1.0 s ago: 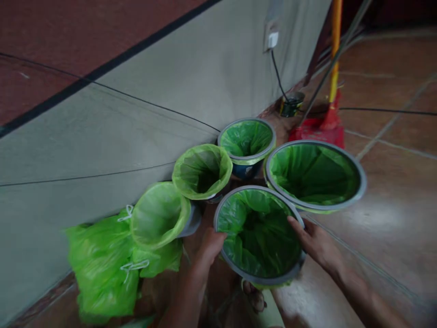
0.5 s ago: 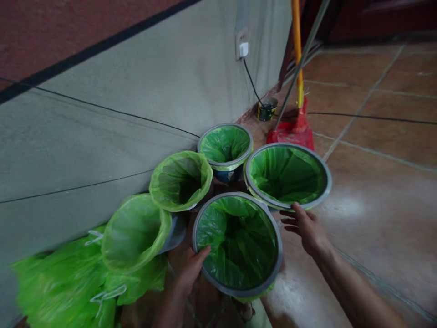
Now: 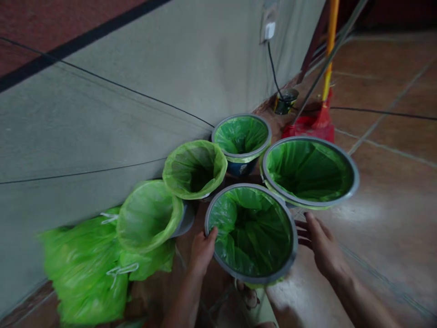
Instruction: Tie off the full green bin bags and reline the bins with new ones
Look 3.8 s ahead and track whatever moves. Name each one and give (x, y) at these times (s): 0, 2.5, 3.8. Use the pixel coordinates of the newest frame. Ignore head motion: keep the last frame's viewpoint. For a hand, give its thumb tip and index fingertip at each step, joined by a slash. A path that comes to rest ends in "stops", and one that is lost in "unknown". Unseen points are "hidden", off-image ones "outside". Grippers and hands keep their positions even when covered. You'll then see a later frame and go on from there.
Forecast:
left hand: (216, 227)/(215, 230) outside unknown
right hand: (307, 214)/(297, 215) outside (194, 287)/(201, 279)

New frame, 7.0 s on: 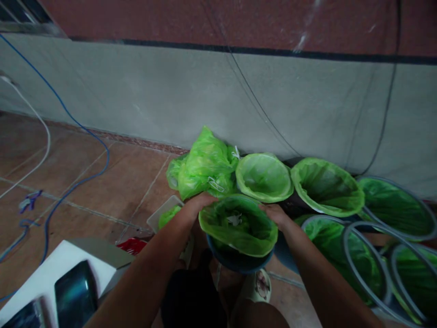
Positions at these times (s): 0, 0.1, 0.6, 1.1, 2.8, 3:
filled green drawstring bag: hidden (237, 223) (239, 223) (241, 229) (246, 243) (247, 240)

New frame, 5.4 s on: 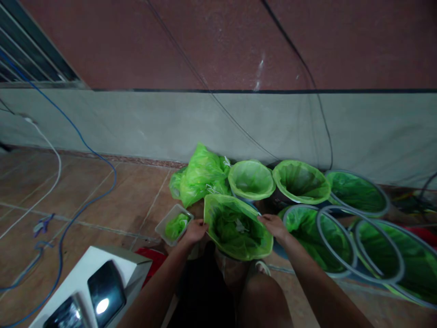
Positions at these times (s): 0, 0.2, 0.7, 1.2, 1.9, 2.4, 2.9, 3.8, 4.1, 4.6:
filled green drawstring bag: (237, 228) (238, 223) (236, 232) (228, 237) (235, 232) (236, 230) (235, 230) (234, 231) (232, 232) (233, 228)
left hand: (207, 225)/(207, 232) (208, 219)/(210, 225) (231, 196)/(233, 198) (235, 192)/(236, 195) (244, 216)/(245, 222) (236, 209)/(239, 213) unknown

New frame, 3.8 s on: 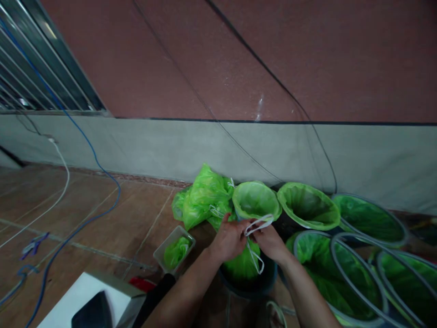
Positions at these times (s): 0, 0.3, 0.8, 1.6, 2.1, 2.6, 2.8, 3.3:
left hand: (244, 236)/(252, 233) (242, 231)/(250, 229) (244, 224)/(248, 228) (235, 228)/(233, 235) (256, 239)/(254, 237) (248, 228)/(250, 233) (247, 230)/(247, 229) (239, 233)/(246, 231)
right hand: (248, 228)/(245, 233) (245, 233)/(242, 233) (251, 222)/(246, 223) (265, 218)/(267, 228) (253, 219)/(253, 232) (248, 228)/(244, 231) (249, 230)/(248, 234) (250, 231)/(248, 234)

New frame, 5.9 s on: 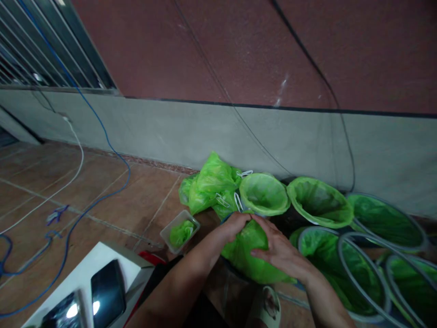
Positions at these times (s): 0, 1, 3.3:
filled green drawstring bag: (253, 251) (257, 266) (184, 206)
right hand: (254, 249)/(252, 215) (264, 218)/(266, 204) (194, 212)/(196, 204)

